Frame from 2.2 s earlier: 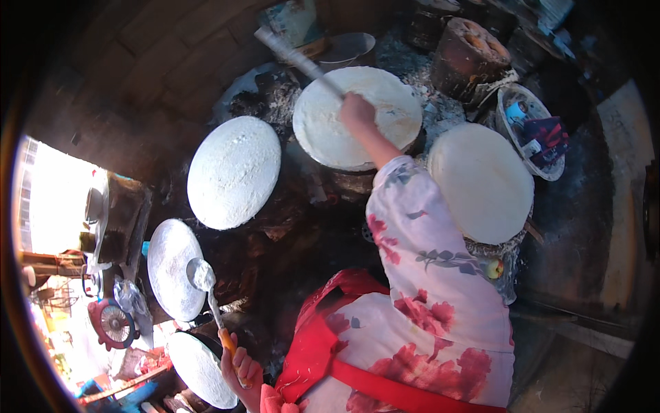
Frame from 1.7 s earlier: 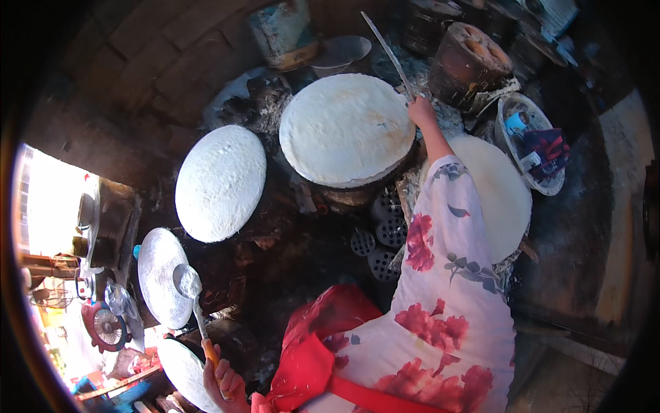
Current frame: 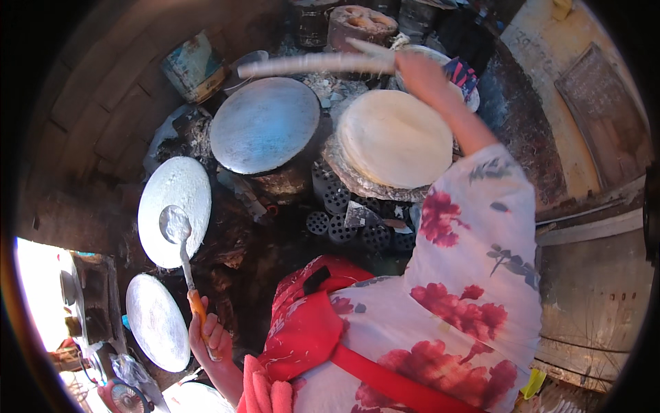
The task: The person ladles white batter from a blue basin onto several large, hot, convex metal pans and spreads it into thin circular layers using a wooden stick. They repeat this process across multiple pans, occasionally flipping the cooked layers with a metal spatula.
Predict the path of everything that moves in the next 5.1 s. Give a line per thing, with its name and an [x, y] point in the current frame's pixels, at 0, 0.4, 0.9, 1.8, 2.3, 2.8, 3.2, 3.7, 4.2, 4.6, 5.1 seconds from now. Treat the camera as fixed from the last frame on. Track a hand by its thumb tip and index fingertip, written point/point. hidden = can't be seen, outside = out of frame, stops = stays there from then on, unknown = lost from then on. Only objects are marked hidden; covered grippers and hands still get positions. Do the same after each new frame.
metal ladle with orange handle: [188, 271] [191, 270] [214, 367] outside outside outside outside outside outside outside [448, 411]
long flat blade-like spatula: [325, 64] [327, 167] [215, 322] outside outside outside outside outside outside outside outside
left hand: [195, 315]/[204, 298] [196, 315]/[205, 297] [243, 393]/[238, 376] outside outside outside outside outside outside outside [461, 398]/[449, 398]
right hand: [405, 65]/[403, 64] [383, 176]/[381, 170] [231, 282]/[222, 272] outside outside outside outside outside outside outside [397, 408]/[388, 403]

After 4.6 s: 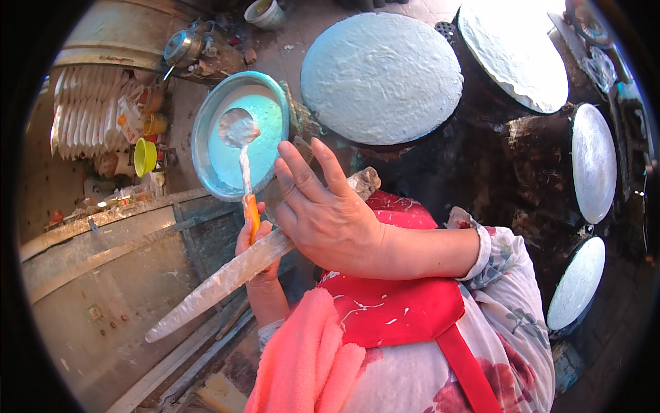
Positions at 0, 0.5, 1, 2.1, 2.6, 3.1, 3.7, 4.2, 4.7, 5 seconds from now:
metal ladle with orange handle: [246, 180] [243, 195] [260, 136] [173, 167] [163, 148] [178, 139] [486, 68] [619, 215] [603, 181] [601, 158]
long flat blade-like spatula: [260, 256] [252, 169] [354, 157] [169, 151] [295, 101] [316, 113] [516, 154] [585, 227] [595, 209] [594, 200]
left hand: [247, 220]/[260, 204] [244, 229]/[255, 215] [263, 164]/[257, 163] [183, 193]/[191, 186] [171, 178]/[178, 172] [196, 161]/[203, 163] [434, 85]/[461, 104] [609, 218]/[604, 217] [584, 180]/[591, 168] [582, 155]/[590, 144]
right hand: [293, 223]/[299, 209] [329, 200]/[343, 196] [388, 202]/[393, 199] [234, 169]/[250, 172] [330, 150]/[334, 170] [343, 162]/[343, 182] [492, 190]/[488, 185] [560, 236]/[555, 234] [571, 211]/[568, 216] [569, 203]/[566, 208]

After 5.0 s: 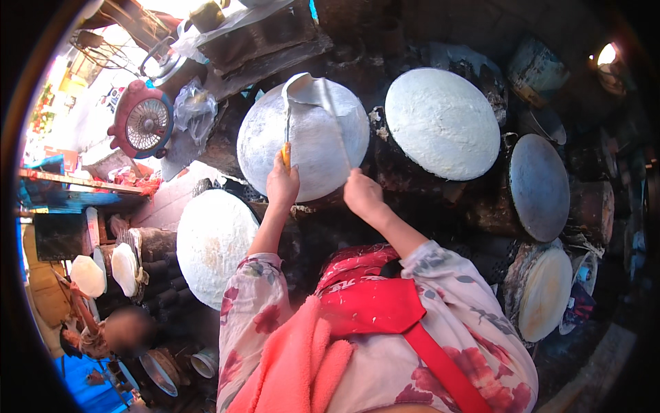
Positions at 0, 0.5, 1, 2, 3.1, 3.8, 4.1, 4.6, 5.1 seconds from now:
metal ladle with orange handle: [287, 130] [260, 142] [246, 159] [235, 206] [236, 227] [256, 239] [263, 240] [274, 234] [254, 243]
long flat blade-like spatula: [338, 129] [329, 128] [325, 119] [314, 99] [305, 156] [313, 114] [326, 152] [336, 162] [301, 197]
left hand: [292, 168]/[276, 152] [270, 179]/[254, 165] [262, 194]/[244, 182] [258, 234]/[251, 229] [263, 254]/[259, 252] [290, 268]/[275, 263] [295, 275]/[279, 269] [300, 285]/[277, 272] [291, 290]/[274, 276]
right hand: [350, 178]/[356, 178] [351, 170]/[353, 167] [349, 161]/[350, 158] [345, 135]/[346, 136] [355, 143]/[355, 142] [367, 122]/[367, 121] [381, 138]/[381, 136] [388, 170]/[391, 167] [343, 230]/[343, 237]

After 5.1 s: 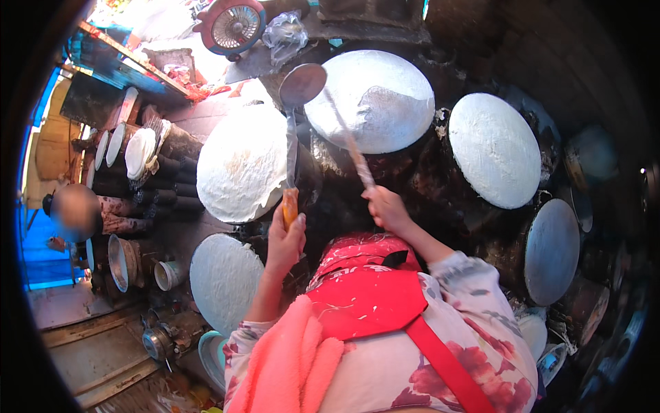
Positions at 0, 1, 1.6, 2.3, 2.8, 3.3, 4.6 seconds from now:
metal ladle with orange handle: [292, 157] [284, 179] [304, 167] [313, 161] [314, 156] [311, 158] [308, 133]
long flat blade-like spatula: [351, 145] [365, 165] [373, 172] [425, 107] [419, 129] [409, 126] [390, 111]
left hand: [301, 217]/[292, 197] [287, 219]/[292, 210] [302, 207]/[306, 199] [312, 200]/[315, 192] [311, 196]/[315, 190] [305, 195]/[312, 192] [317, 162]/[315, 165]
right hand: [372, 192]/[368, 199] [386, 204]/[383, 209] [406, 211]/[407, 215] [432, 143]/[430, 149] [415, 161]/[418, 165] [418, 156]/[422, 160] [390, 156]/[394, 158]

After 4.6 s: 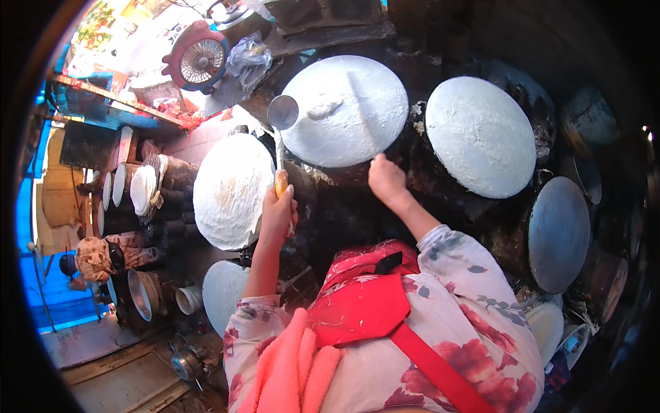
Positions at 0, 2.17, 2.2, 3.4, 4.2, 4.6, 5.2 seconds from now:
metal ladle with orange handle: [279, 159] [228, 211] [227, 212] [203, 270] [207, 295] [206, 294] [209, 312]
long flat blade-like spatula: [363, 117] [258, 177] [256, 180] [254, 188] [247, 215] [261, 218] [265, 199]
left hand: [293, 186]/[292, 188] [248, 230]/[247, 228] [249, 231]/[248, 229] [212, 285]/[218, 273] [218, 310]/[222, 300] [217, 309]/[222, 298] [224, 323]/[228, 313]
right hand: [369, 163]/[375, 165] [291, 196]/[302, 195] [291, 199]/[302, 197] [302, 185]/[303, 179] [296, 218]/[297, 214] [295, 222]/[298, 217] [297, 226]/[306, 219]

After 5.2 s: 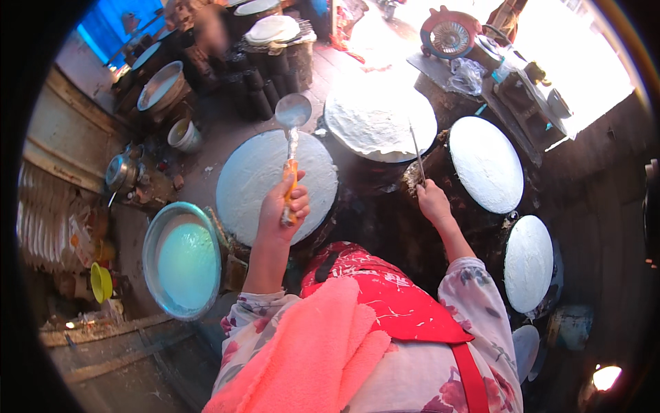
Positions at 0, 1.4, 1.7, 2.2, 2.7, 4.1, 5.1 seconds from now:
metal ladle with orange handle: [292, 153] [198, 273] [208, 281] [156, 294] [144, 308] [543, 359] [519, 370]
long flat blade-like spatula: [417, 150] [325, 229] [322, 238] [286, 222] [275, 231] [494, 376] [486, 387]
left hand: [291, 177]/[304, 174] [207, 289]/[210, 293] [216, 298]/[218, 301] [162, 319]/[166, 322] [147, 316]/[155, 314] [536, 352]/[527, 360] [507, 359]/[517, 357]
right hand: [415, 188]/[420, 191] [342, 288]/[345, 286] [341, 296]/[344, 296] [315, 280]/[318, 279] [306, 282]/[308, 283] [467, 376]/[464, 373] [475, 372]/[470, 372]

